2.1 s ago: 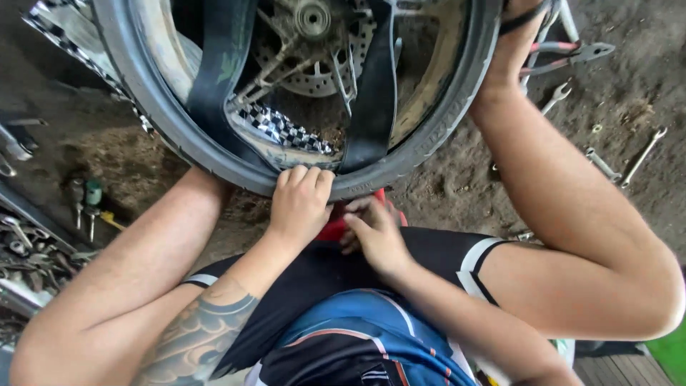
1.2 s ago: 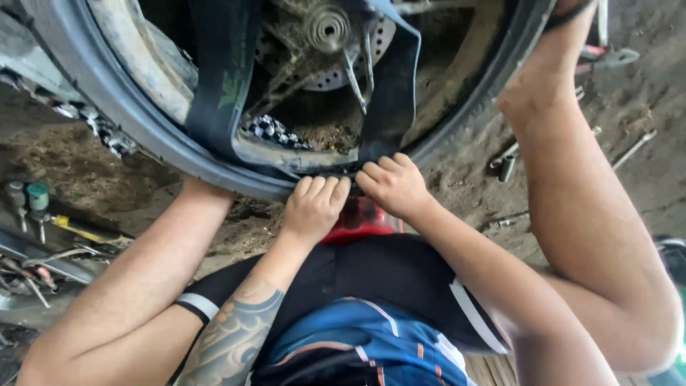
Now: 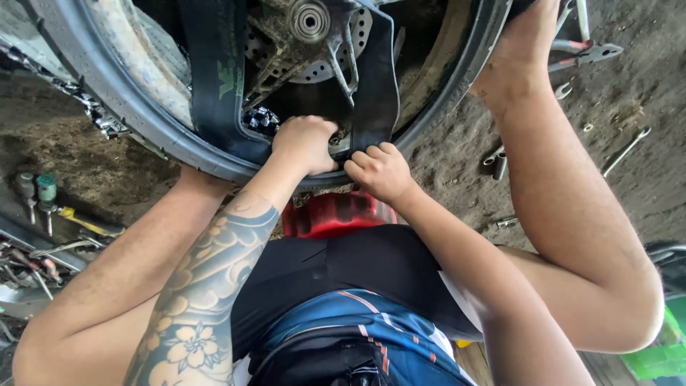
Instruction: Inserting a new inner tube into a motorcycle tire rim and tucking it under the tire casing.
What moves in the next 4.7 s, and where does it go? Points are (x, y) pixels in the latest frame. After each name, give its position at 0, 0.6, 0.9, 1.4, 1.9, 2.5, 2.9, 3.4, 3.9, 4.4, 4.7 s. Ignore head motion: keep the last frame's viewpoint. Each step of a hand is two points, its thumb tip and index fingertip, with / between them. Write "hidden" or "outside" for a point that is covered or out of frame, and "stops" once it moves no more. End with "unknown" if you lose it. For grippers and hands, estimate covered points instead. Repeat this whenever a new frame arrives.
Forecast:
left hand: (335, 166)/(329, 142) (338, 162)/(333, 143) (339, 166)/(337, 122) (324, 167)/(341, 166) (334, 165)/(326, 168) (334, 174)/(327, 124) (325, 163)/(314, 118) (325, 169)/(310, 124) (315, 209)/(302, 176) (312, 207)/(285, 173) (310, 202)/(310, 170)
right hand: (349, 165)/(357, 172) (350, 165)/(358, 172) (349, 165)/(358, 171) (350, 167)/(359, 173) (351, 167)/(360, 174) (351, 166)/(360, 172) (345, 153)/(346, 146) (330, 146)/(340, 149) (331, 157)/(348, 154) (384, 143)/(394, 152) (383, 145)/(387, 155)

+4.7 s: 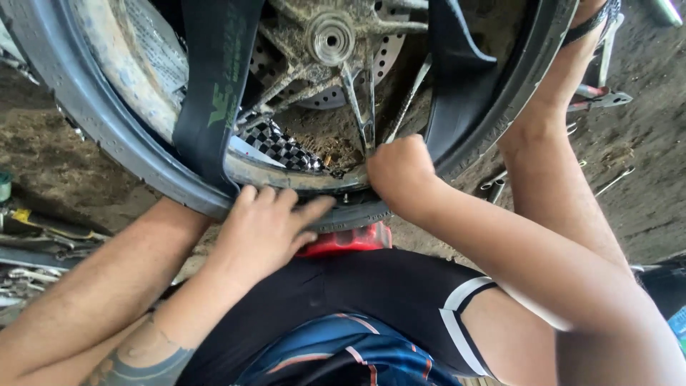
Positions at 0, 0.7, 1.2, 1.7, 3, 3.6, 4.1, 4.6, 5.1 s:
motorcycle wheel with tire: (331, 41) (333, 40) (327, 39) (329, 39) (319, 41) (316, 42) (316, 38) (320, 34) (318, 46)
black rubber inner tube: (214, 91) (208, 91) (206, 87) (208, 91) (201, 90) (202, 83) (201, 87) (201, 77) (207, 87)
left hand: (311, 238)/(314, 203) (303, 219)/(301, 215) (308, 233)/(301, 209) (317, 230)/(310, 205) (319, 208)/(318, 196) (314, 191)/(313, 182) (328, 197)/(311, 173) (332, 198)/(326, 175) (332, 186)/(330, 165)
right hand: (388, 174)/(391, 184) (342, 189)/(341, 175) (341, 195)/(335, 178) (329, 182)/(323, 173) (333, 180)/(333, 166) (348, 180)/(352, 178) (347, 184)/(353, 187) (351, 191)/(358, 196) (350, 184)/(361, 183)

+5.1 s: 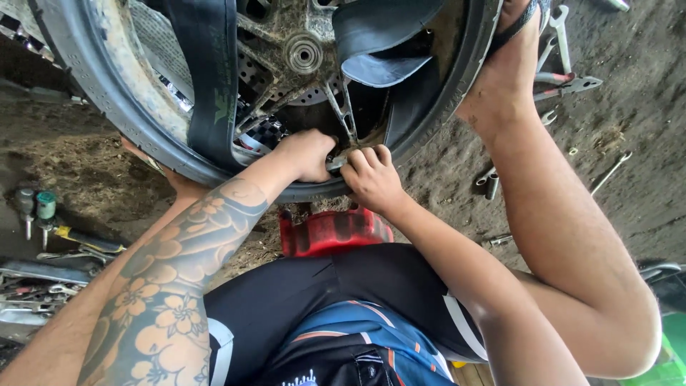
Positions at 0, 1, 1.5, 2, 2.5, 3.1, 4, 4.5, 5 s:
motorcycle wheel with tire: (303, 56) (303, 56) (297, 48) (297, 58) (292, 47) (291, 44) (291, 57) (298, 37) (265, 30)
black rubber inner tube: (213, 96) (214, 98) (215, 93) (219, 100) (212, 91) (208, 89) (208, 95) (206, 79) (149, 67)
left hand: (327, 177)/(324, 160) (330, 183)/(323, 164) (342, 184)/(333, 163) (341, 175)/(338, 150) (336, 175)/(331, 150) (328, 173)/(331, 153) (330, 174)/(327, 147) (335, 189)/(321, 164) (293, 208)/(291, 148)
right hand: (341, 173)/(352, 172) (348, 183)/(351, 174) (359, 174)/(363, 178) (355, 164)/(360, 172) (355, 167)/(362, 174) (348, 172)/(353, 178) (344, 167)/(351, 173) (465, 110)/(466, 109) (446, 55)/(465, 13)

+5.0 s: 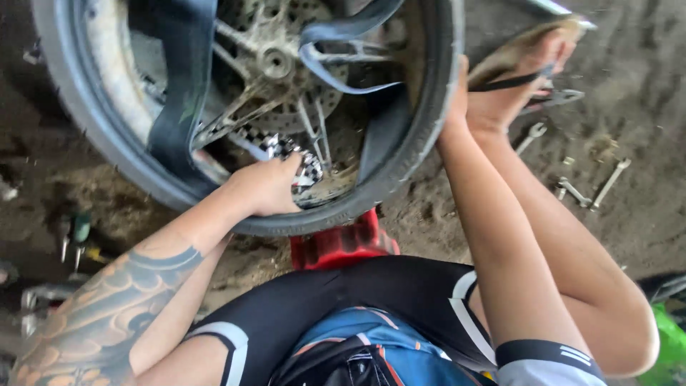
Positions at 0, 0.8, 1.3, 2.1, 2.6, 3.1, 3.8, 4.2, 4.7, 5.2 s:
motorcycle wheel with tire: (275, 63) (280, 59) (278, 60) (284, 81) (290, 68) (293, 75) (287, 70) stops
black rubber inner tube: (182, 96) (190, 91) (185, 97) (199, 118) (206, 102) (211, 105) (205, 106) (203, 109) (202, 109) (204, 104)
left hand: (301, 213)/(299, 161) (314, 218)/(305, 179) (302, 208)/(297, 168) (299, 185)/(292, 161) (297, 184)/(290, 155) (301, 196)/(294, 157) (305, 200)/(293, 156) (302, 199)/(294, 157) (304, 196)/(294, 154) (307, 190)/(296, 152)
right hand: (434, 76)/(447, 39) (559, 36)/(572, 6) (472, 53)/(479, 47) (430, 91)/(442, 60) (310, 167)/(309, 161) (312, 164)/(315, 159) (312, 165)/(311, 158) (309, 168)/(311, 162) (315, 168)/(314, 166) (309, 170)/(309, 154)

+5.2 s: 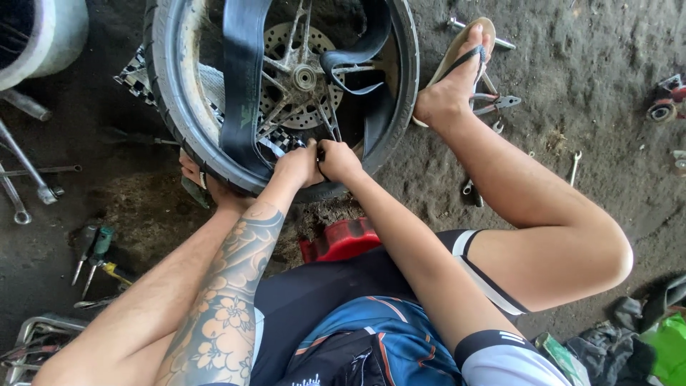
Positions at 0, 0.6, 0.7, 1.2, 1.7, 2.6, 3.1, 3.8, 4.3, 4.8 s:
motorcycle wheel with tire: (304, 78) (303, 76) (306, 77) (305, 77) (304, 78) (304, 79) (305, 79) (299, 63) (298, 76) (319, 19)
black rubber inner tube: (241, 105) (240, 105) (243, 105) (241, 103) (241, 105) (242, 107) (242, 107) (232, 80) (217, 89) outside
left hand: (322, 170)/(311, 143) (321, 166)/(311, 141) (321, 165)/(312, 142) (324, 166)/(314, 142) (326, 177)/(311, 142) (322, 174)/(311, 142) (324, 173)/(312, 141) (316, 158)/(311, 146) (305, 189)/(305, 175) (294, 153)/(298, 145)
right hand: (320, 162)/(319, 152) (321, 161)/(321, 147) (322, 161)/(322, 146) (323, 159)/(324, 149) (332, 152)/(325, 142) (332, 150)/(324, 147) (330, 152)/(322, 146) (389, 140)/(380, 108) (369, 189)/(362, 154) (414, 158)/(404, 128)

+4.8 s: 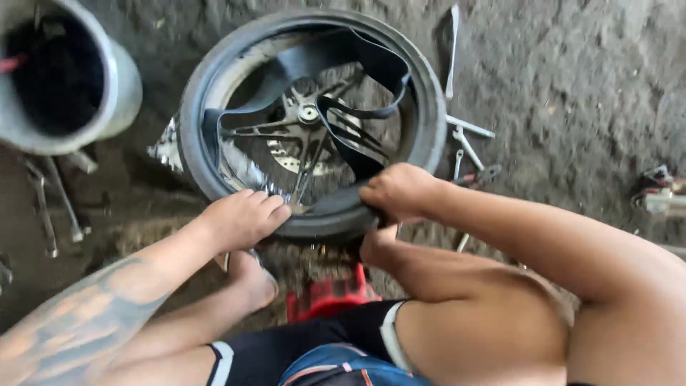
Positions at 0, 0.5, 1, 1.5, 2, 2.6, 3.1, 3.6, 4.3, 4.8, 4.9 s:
motorcycle wheel with tire: (308, 114) (355, 74) (349, 85) (348, 82) (352, 78) (349, 88) (351, 71) stops
black rubber inner tube: (282, 73) (312, 31) (302, 37) (306, 32) (398, 110) (417, 122) (425, 104) (402, 109) (403, 122) stops
left hand: (277, 216)/(282, 209) (293, 140)/(295, 142) (307, 174)/(314, 147) (337, 188)/(340, 167) (348, 189)/(349, 163) (340, 186)/(343, 170) (351, 178)/(349, 164) (354, 173)/(347, 164) (343, 186)/(343, 172) (341, 180)/(342, 166) (343, 182)/(342, 166)
right hand: (384, 228)/(376, 202) (364, 189)/(368, 170) (393, 177)/(389, 166) (383, 185)/(383, 172) (359, 125)/(347, 119) (352, 161)/(358, 126) (384, 135)/(388, 136) (353, 149)/(340, 134) (345, 162)/(349, 156) (351, 150)/(341, 141) (354, 157)/(347, 153)

